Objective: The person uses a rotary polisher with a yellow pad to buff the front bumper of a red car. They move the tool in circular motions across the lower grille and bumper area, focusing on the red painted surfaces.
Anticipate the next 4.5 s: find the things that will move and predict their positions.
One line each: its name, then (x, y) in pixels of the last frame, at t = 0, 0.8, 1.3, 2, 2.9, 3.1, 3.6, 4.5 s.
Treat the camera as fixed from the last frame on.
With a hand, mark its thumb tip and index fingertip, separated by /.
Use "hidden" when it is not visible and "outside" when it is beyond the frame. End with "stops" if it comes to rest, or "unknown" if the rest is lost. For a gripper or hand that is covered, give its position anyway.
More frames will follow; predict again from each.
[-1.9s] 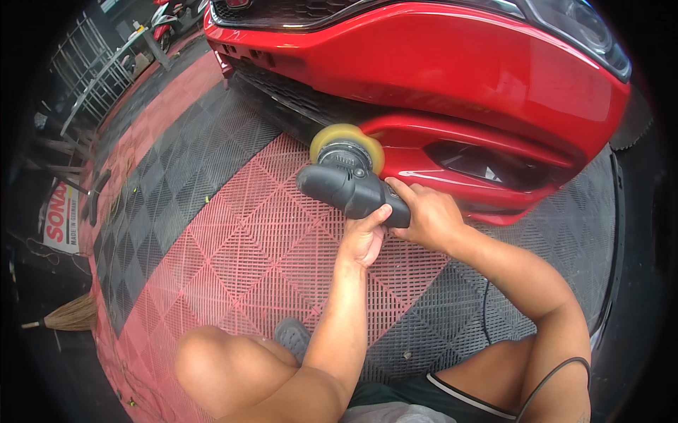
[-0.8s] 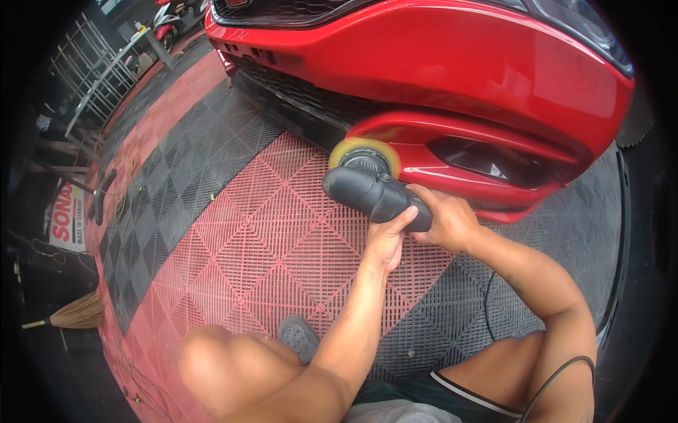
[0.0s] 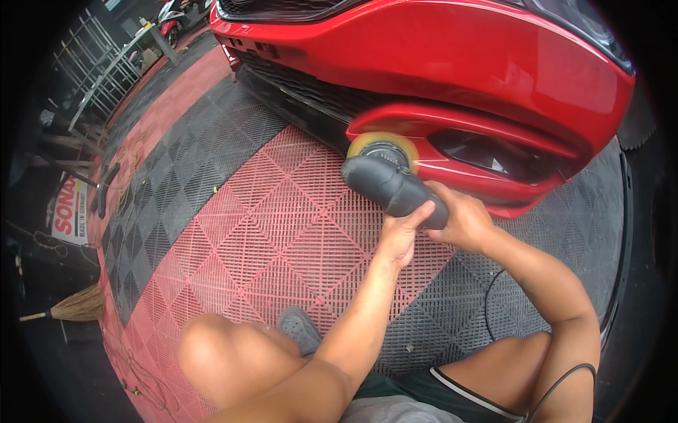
black rotary polisher with yellow pad: (388, 181) (331, 169) (386, 174) (508, 195) (470, 193) (456, 199) (529, 208) (531, 212)
left hand: (431, 204)/(419, 185) (364, 184)/(357, 170) (431, 211)/(420, 181) (542, 247)/(536, 220) (511, 235)/(497, 205) (501, 238)/(482, 201) (553, 256)/(545, 226) (558, 258)/(549, 234)
right hand: (431, 232)/(427, 181) (374, 222)/(373, 174) (434, 227)/(430, 175) (524, 255)/(538, 205) (499, 253)/(506, 202) (490, 249)/(491, 198) (534, 266)/(547, 221) (541, 265)/(554, 226)

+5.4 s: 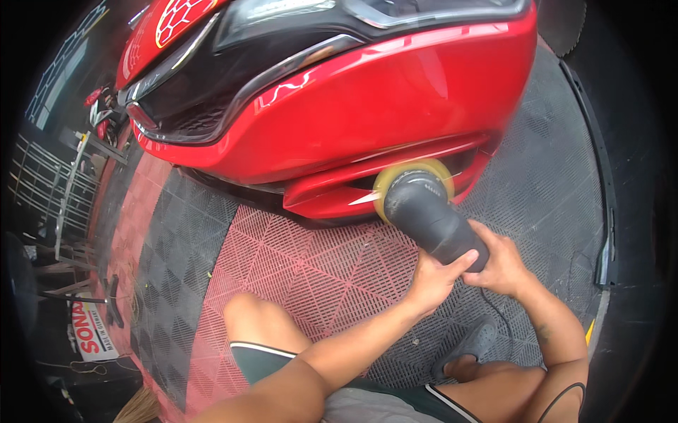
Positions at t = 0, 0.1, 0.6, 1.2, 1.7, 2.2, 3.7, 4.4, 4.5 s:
black rotary polisher with yellow pad: (429, 215) (410, 222) (344, 233) (279, 242) (268, 229) (278, 230) (326, 234) (451, 210) (467, 204)
left hand: (473, 254)/(460, 225) (455, 257)/(442, 230) (374, 268)/(370, 240) (293, 253)/(304, 243) (273, 232)/(289, 226) (286, 240)/(304, 228) (365, 252)/(346, 229) (490, 238)/(466, 209) (505, 234)/(483, 206)
right hand: (464, 275)/(466, 221) (448, 284)/(452, 228) (367, 300)/(382, 241) (296, 292)/(311, 242) (273, 287)/(288, 226) (285, 300)/(301, 232) (375, 311)/(365, 231) (481, 297)/(489, 213) (494, 294)/(504, 210)

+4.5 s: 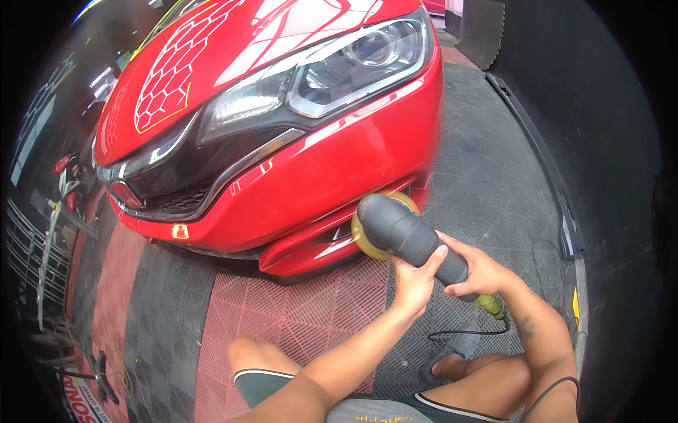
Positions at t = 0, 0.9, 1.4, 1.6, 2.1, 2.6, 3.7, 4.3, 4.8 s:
black rotary polisher with yellow pad: (405, 235) (323, 283) (268, 257) (228, 277) (316, 235) (363, 198) (427, 136) (450, 100) (396, 165)
left hand: (441, 248)/(419, 233) (372, 302)/(361, 279) (304, 288)/(289, 260) (267, 298)/(253, 272) (324, 307)/(295, 262) (362, 303)/(335, 265) (448, 224)/(407, 208) (473, 173)/(436, 155) (435, 254)/(395, 236)
right hand: (447, 296)/(436, 230) (395, 317)/(363, 275) (315, 305)/(299, 256) (281, 309)/(257, 268) (302, 286)/(331, 239) (342, 243)/(375, 204) (458, 147)/(438, 142) (467, 99)/(447, 101) (431, 193)/(427, 161)

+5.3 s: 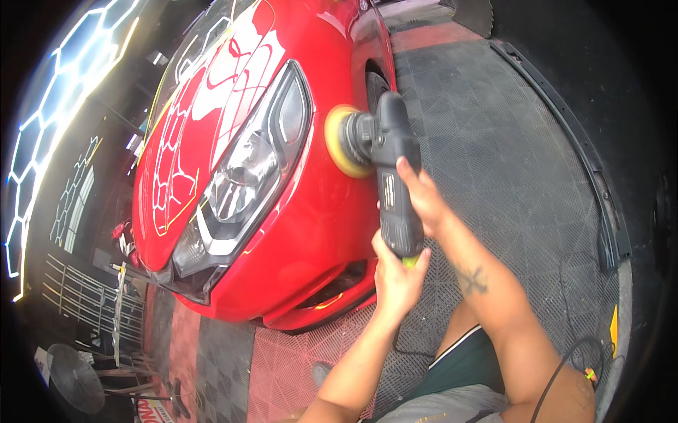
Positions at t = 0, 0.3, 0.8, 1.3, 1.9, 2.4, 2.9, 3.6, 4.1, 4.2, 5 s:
black rotary polisher with yellow pad: (388, 161) (385, 206) (329, 284) (356, 273) (398, 236) (402, 171) (376, 219) (349, 245) (366, 211) (366, 223) (290, 292)
left hand: (427, 254)/(385, 231) (421, 294)/(379, 274) (364, 358)/(328, 334) (375, 354)/(340, 333) (411, 319)/(378, 293) (434, 255)/(397, 231) (411, 307)/(374, 287) (399, 330)/(363, 310) (410, 302)/(375, 284) (407, 310)/(372, 294) (345, 357)/(325, 331)
right hand: (400, 160)/(386, 175) (395, 221)/(386, 215) (326, 327)/(349, 282) (351, 312)/(358, 282) (401, 252)/(390, 250) (405, 174)/(397, 188) (376, 254)/(379, 227) (346, 294)/(360, 248) (367, 259)/(366, 227) (359, 277)/(362, 237) (279, 343)/(296, 291)

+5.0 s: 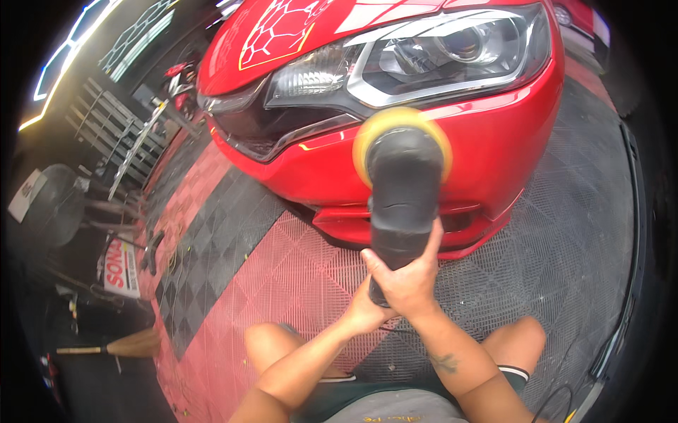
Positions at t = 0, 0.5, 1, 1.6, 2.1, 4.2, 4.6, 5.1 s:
black rotary polisher with yellow pad: (404, 201) (357, 215) (360, 223) (366, 232) (353, 216) (230, 158) (261, 192) (277, 214)
left hand: (407, 307)/(398, 266) (344, 291)/(347, 262) (343, 293)/(343, 264) (335, 292)/(337, 265) (315, 283)/(317, 254) (242, 203)/(250, 198) (257, 233)/(264, 216) (261, 241)/(267, 225)
right hand: (364, 256)/(430, 205) (300, 249)/(350, 230) (303, 249)/(335, 234) (316, 247)/(344, 239) (299, 239)/(334, 230) (214, 182)/(220, 157) (231, 201)/(241, 195) (243, 215)/(259, 213)

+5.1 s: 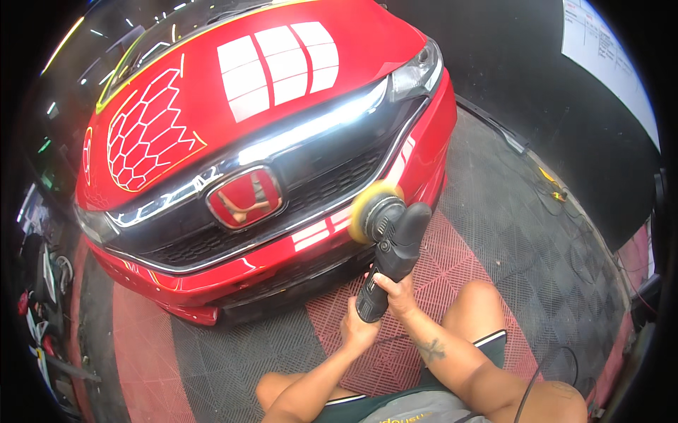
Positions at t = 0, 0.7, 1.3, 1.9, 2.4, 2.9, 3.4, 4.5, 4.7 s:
black rotary polisher with yellow pad: (391, 241) (423, 207) (409, 228) (289, 300) (255, 306) (268, 312) (234, 314) (198, 313) (176, 309)
left hand: (377, 314)/(361, 301) (411, 283)/(393, 265) (386, 310)/(366, 290) (288, 370)/(274, 346) (260, 367)/(250, 343) (266, 373)/(255, 350) (246, 372)/(237, 349) (197, 362)/(193, 343) (179, 353)/(178, 333)
right hand: (375, 275)/(380, 258) (424, 225)/(416, 217) (401, 252)/(395, 237) (262, 337)/(275, 317) (227, 333)/(242, 318) (230, 347)/(245, 330) (202, 348)/(228, 324) (164, 335)/(172, 327) (148, 325)/(154, 318)

